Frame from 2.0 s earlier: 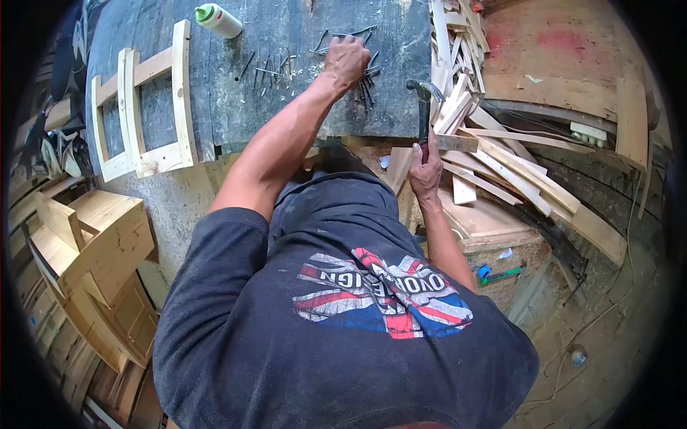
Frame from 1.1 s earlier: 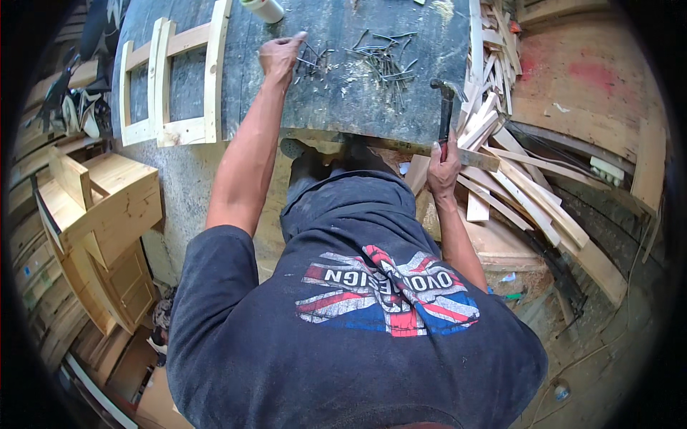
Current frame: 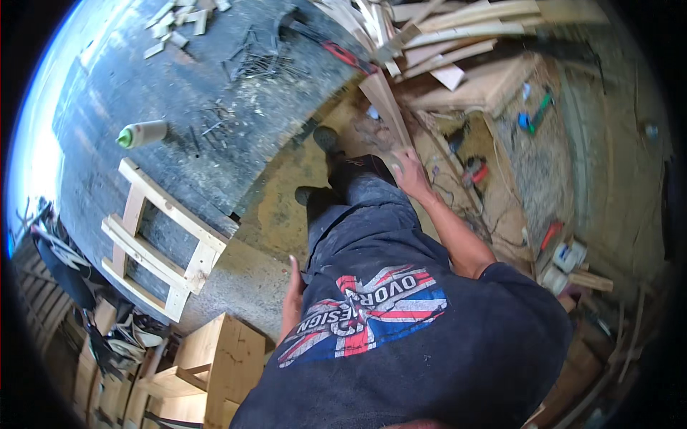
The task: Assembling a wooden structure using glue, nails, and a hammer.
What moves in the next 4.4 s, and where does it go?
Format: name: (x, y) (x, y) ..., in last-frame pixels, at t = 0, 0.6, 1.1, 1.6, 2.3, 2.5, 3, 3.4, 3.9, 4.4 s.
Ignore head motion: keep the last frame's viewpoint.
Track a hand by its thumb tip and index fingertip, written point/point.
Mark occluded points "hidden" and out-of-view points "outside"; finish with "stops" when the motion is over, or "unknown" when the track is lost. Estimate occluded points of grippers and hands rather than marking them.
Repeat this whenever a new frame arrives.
white glue bottle with green cap: (144, 133) (144, 133) (144, 133) (144, 133) (144, 133) (144, 133) (144, 133) (144, 133) (153, 104) (99, 209)
curved wooden plank: hidden (327, 32) (321, 34) (392, 16) (391, 133) (386, 204) (300, 278) (253, 280) (245, 254) (202, 256)
left hand: (285, 257)/(312, 263) (351, 244)/(317, 250) (370, 244)/(345, 259) (379, 236)/(351, 251) (425, 226)/(404, 202) (405, 256)/(374, 251) (287, 295)/(243, 299) (262, 241)/(236, 242) (238, 225)/(208, 245) (208, 223)/(178, 236)
right hand: (394, 166)/(393, 153) (390, 135)/(396, 122) (342, 78)/(349, 61) (397, 34)/(384, 36) (441, 67)/(419, 52) (421, 104)/(401, 94) (333, 201)/(333, 213) (207, 163)/(193, 170) (154, 93)/(147, 99) (82, 167)/(96, 215)

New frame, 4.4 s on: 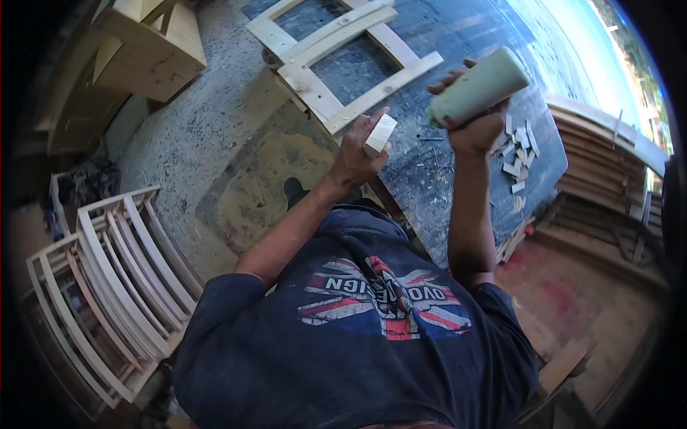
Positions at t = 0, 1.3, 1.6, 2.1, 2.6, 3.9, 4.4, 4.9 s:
white glue bottle with green cap: (479, 88) (478, 105) (483, 131) (476, 130) stops
curved wooden plank: (376, 142) (364, 146) (380, 151) (356, 149) (326, 152) (329, 145) (343, 143) (343, 141)
left hand: (385, 145)/(385, 111) (356, 154)/(355, 120) (348, 165)/(348, 131) (345, 196)/(363, 139) (325, 135)/(362, 109) (307, 135)/(357, 112) (308, 142)/(356, 113) (306, 143)/(356, 114)
right hand: (507, 88)/(464, 64) (476, 114)/(479, 114) (475, 125)/(476, 121) (326, 183)/(363, 155) (320, 169)/(355, 153) (309, 151)/(347, 132) (370, 158)/(386, 151) (439, 159)/(443, 160)

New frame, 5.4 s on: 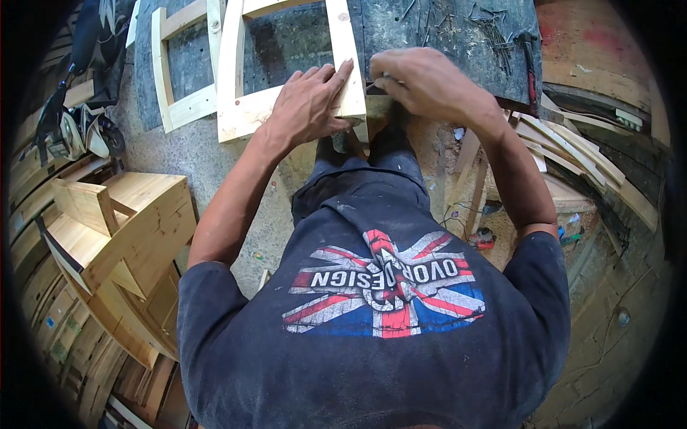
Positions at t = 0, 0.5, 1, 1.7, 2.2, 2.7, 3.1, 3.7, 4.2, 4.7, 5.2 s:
curved wooden plank: (359, 133) (350, 141) (352, 139) (354, 138) (355, 138) (367, 127) (373, 116) (374, 116) (369, 123) (351, 137) (349, 138)
long steel nail: hidden hidden hidden hidden hidden hidden hidden hidden (439, 25) (368, 66) (365, 69)
left hand: (347, 127)/(347, 60) (356, 123)/(345, 76) (360, 118)/(351, 71) (359, 118)/(352, 68) (359, 118)/(350, 71) (356, 120)/(353, 57) (350, 125)/(350, 58) (353, 124)/(350, 59) (351, 122)/(353, 56) (359, 121)/(356, 56) (361, 119)/(355, 55)
right hand: (384, 75)/(384, 68) (363, 88)/(363, 81) (376, 80)/(376, 76) (372, 77)/(373, 68) (368, 83)/(368, 75) (386, 79)/(379, 58) (432, 29)/(438, 29) (441, 18)/(443, 19) (442, 24)/(446, 21) (384, 54)/(379, 47) (376, 73)/(378, 66)

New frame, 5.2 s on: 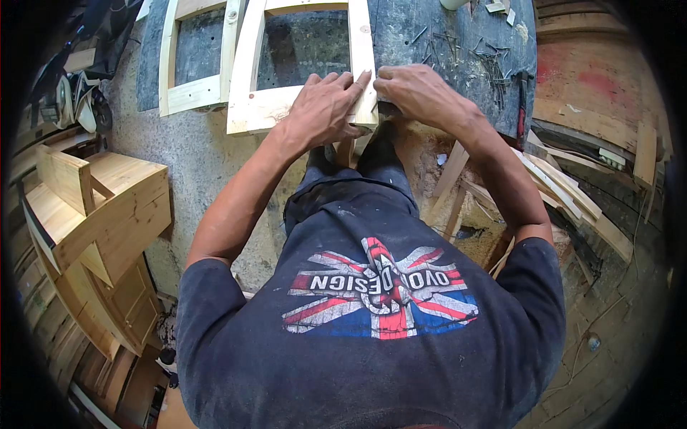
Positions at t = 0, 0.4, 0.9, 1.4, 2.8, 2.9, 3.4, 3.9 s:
claw hammer with red and black handle: (522, 107) (522, 107) (522, 107) (522, 107) (487, 138) (442, 157) (411, 176) (411, 176)
light wooden frame: (304, 51) (303, 52) (304, 52) (305, 53) (319, 55) (320, 55) (318, 61) (316, 63)
curved wooden plank: (345, 150) (341, 151) (346, 150) (346, 152) (383, 138) (385, 137) (380, 143) (379, 145)
left hand: (359, 133)/(364, 71) (360, 134)/(364, 73) (358, 135)/(360, 83) (363, 133)/(360, 82) (342, 131)/(355, 68) (344, 131)/(357, 68) (348, 130)/(362, 68) (350, 126)/(366, 67)
right hand: (382, 91)/(385, 85) (378, 83)/(379, 77) (367, 82)/(371, 83) (371, 83)/(377, 83) (482, 140)/(482, 122) (445, 158)/(442, 132) (409, 185)/(402, 157) (408, 185)/(404, 158)

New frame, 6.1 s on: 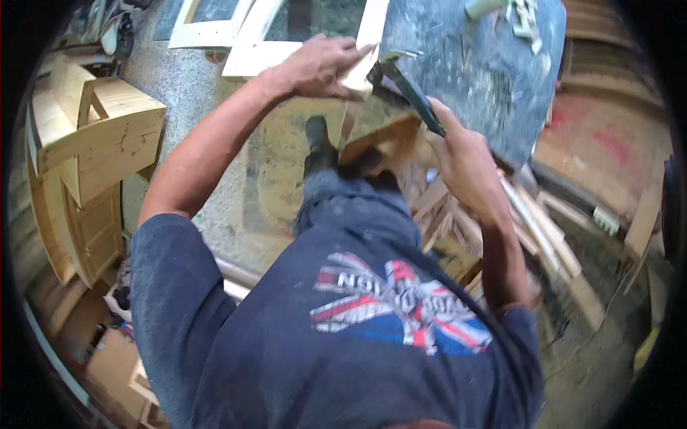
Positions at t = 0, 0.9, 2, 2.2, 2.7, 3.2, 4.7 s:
claw hammer with red and black handle: (429, 116) (444, 140) (333, 147) (329, 153) (392, 180) (617, 157) (451, 113)
curved wooden plank: (350, 120) (359, 123) (379, 124) (377, 124) (373, 121) (363, 124) (366, 124)
left hand: (351, 101)/(376, 42) (332, 97)/(366, 41) (352, 105)/(364, 42) (347, 104)/(361, 43) (350, 103)/(361, 39) (364, 106)/(363, 42) (373, 105)/(372, 43)
right hand: (446, 129)/(447, 94) (430, 148)/(439, 125) (321, 160)/(322, 145) (323, 159)/(325, 143) (380, 195)/(385, 172) (591, 117)/(583, 100) (463, 123)/(461, 89)

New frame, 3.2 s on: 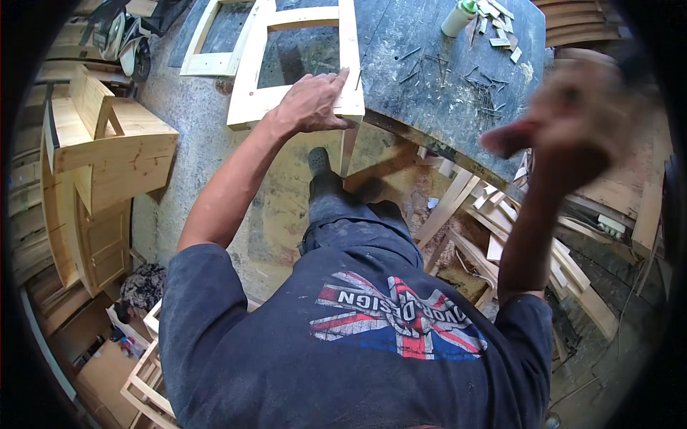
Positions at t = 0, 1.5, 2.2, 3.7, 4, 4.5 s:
claw hammer with red and black handle: (574, 105) (410, 114) (416, 116) (508, 152) (505, 159) (505, 159)
light wooden frame: (301, 59) (304, 57) (301, 57) (311, 47) (319, 46) (331, 42)
curved wooden plank: (349, 145) (351, 145) (353, 145) (344, 149) (346, 143) (370, 148)
left hand: (346, 126)/(342, 67) (354, 125)/(351, 68) (349, 124)/(350, 67) (314, 126)/(331, 78) (327, 122)/(346, 80) (257, 116)/(242, 90)
right hand: (535, 75)/(526, 65) (429, 126)/(423, 95) (427, 117)/(431, 93) (500, 160)/(509, 148) (493, 192)/(507, 187) (424, 257)/(433, 258)

